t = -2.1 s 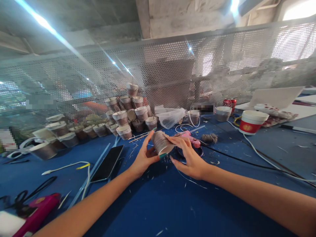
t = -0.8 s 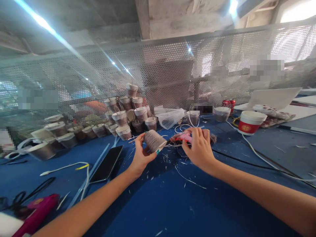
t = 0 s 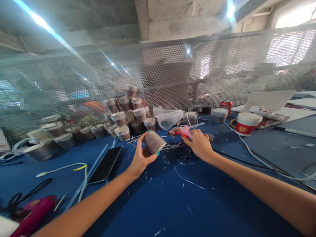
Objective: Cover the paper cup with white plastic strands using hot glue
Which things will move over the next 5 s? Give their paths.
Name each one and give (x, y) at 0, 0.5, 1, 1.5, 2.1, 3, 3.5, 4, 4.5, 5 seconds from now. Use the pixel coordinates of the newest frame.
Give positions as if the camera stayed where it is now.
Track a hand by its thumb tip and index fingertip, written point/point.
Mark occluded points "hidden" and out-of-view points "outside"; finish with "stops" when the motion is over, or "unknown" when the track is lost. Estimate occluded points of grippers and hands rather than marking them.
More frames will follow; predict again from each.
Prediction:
twine-wrapped paper cup: (154, 142) (150, 141) (149, 141) (149, 141) (149, 141) (152, 142) (149, 141) (145, 141) (137, 140) (129, 142)
pink hot glue gun: (184, 132) (181, 127) (176, 133) (177, 132) (179, 129) (182, 135) (180, 139) stops
ball of grey twine: (210, 138) hidden hidden hidden hidden hidden (208, 144) (210, 140) (212, 136) (214, 131)
left hand: (158, 154)/(148, 133) (155, 151)/(143, 134) (155, 150)/(143, 134) (155, 150)/(143, 135) (155, 150)/(143, 134) (153, 151)/(144, 135) (149, 149)/(141, 136) (143, 147)/(137, 137) (137, 145)/(129, 138) (130, 146)/(121, 141)
right hand: (184, 137)/(189, 135) (185, 135)/(186, 129) (182, 140)/(179, 134) (183, 139)/(178, 134) (186, 137)/(182, 131) (181, 136)/(185, 134) (201, 144)/(197, 140) unknown

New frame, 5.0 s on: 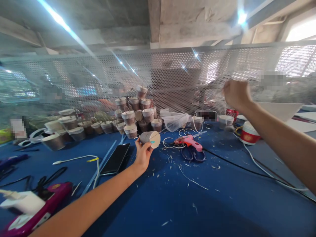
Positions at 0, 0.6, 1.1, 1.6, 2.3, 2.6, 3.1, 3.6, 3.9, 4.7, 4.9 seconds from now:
twine-wrapped paper cup: (150, 139) (152, 140) (156, 141) (165, 142) (172, 145) (173, 146) (173, 146) (173, 146) (174, 145) (173, 144) (173, 142)
left hand: (151, 142)/(143, 137) (155, 145)/(144, 136) (162, 150)/(151, 135) (168, 152)/(159, 135) (174, 157)/(167, 137) (174, 157)/(167, 138) (175, 156)/(168, 139) (175, 156)/(167, 140) (176, 155)/(167, 139) (175, 153)/(166, 137) (175, 152)/(164, 132)
right hand: (220, 86)/(218, 97) (200, 130)/(206, 132) (181, 147)/(179, 144) (178, 152)/(180, 161) (186, 141)/(184, 147) (186, 142)/(187, 149) (185, 143)/(188, 151) (184, 145)/(187, 153) (183, 146)/(188, 153) (187, 150)/(182, 137) (186, 152)/(181, 136)

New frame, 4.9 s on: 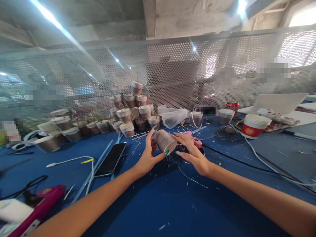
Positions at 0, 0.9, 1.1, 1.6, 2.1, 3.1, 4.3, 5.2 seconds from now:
left hand: (167, 153)/(155, 131) (164, 153)/(161, 135) (165, 153)/(160, 134) (165, 154)/(155, 132) (162, 155)/(156, 135) (165, 157)/(156, 135) (162, 157)/(158, 136) (161, 157)/(160, 134)
right hand: (178, 153)/(174, 135) (176, 165)/(170, 139) (177, 162)/(171, 139) (178, 152)/(176, 146) (183, 145)/(185, 155) (188, 139)/(192, 148) (184, 146)/(188, 152) (180, 150)/(185, 156)

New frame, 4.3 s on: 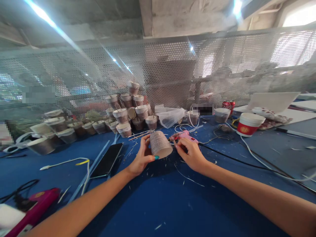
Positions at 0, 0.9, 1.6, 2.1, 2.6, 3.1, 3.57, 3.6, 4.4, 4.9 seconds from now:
left hand: (156, 157)/(152, 136) (155, 157)/(154, 134) (157, 157)/(152, 132) (153, 153)/(155, 134) (154, 144)/(167, 146) (152, 139)/(169, 154) (153, 139)/(169, 155) (154, 139)/(169, 155) (162, 157)/(155, 140) (160, 155)/(150, 137)
right hand: (178, 145)/(182, 152) (174, 150)/(179, 155) (175, 146)/(181, 155) (175, 166)/(173, 164) (177, 154)/(177, 146) (177, 148)/(175, 141) (177, 149)/(175, 142) (177, 149)/(175, 142) (177, 153)/(177, 149) (169, 154)/(171, 162)

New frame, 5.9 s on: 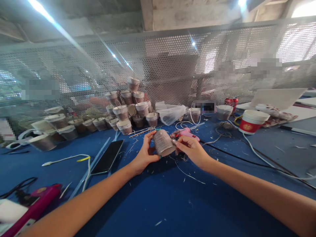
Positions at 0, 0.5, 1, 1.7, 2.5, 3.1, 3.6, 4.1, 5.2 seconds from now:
twine-wrapped paper cup: (164, 143) (165, 144) (165, 144) (165, 145) (156, 142) (153, 142) (152, 140) (155, 137) (157, 137)
pink hot glue gun: (187, 134) (187, 134) (187, 134) (187, 134) (185, 133) (193, 120) (195, 125) (192, 123) (192, 123)
left hand: (161, 158)/(156, 133) (163, 160)/(159, 135) (160, 160)/(158, 134) (161, 157)/(157, 133) (154, 149)/(153, 133) (154, 148)/(157, 136) (153, 141)/(154, 144) (156, 145)/(157, 150) (159, 148)/(159, 149)
right hand: (173, 142)/(178, 149) (174, 141)/(177, 147) (176, 141)/(181, 150) (175, 142)/(181, 150) (191, 133)/(192, 133) (196, 126)/(197, 129) (194, 124)/(198, 120) (189, 120)/(191, 129) (184, 146)/(189, 143)

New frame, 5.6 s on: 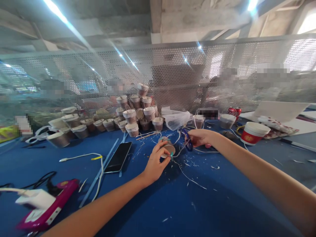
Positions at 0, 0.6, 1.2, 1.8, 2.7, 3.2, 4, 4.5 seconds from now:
blue-handled scissors: (187, 140) (184, 121) (194, 118) (197, 133) (203, 163) (191, 164) (182, 163) (182, 163)
left hand: (169, 156)/(169, 157) (169, 156)/(169, 158) (169, 153)/(172, 155) (165, 153)/(167, 153) (159, 141)/(162, 142) (160, 142)/(163, 140) (163, 143)/(165, 145) (165, 143)/(168, 143)
right hand: (185, 137)/(185, 138) (182, 125)/(179, 123) (195, 108)/(189, 117) unknown

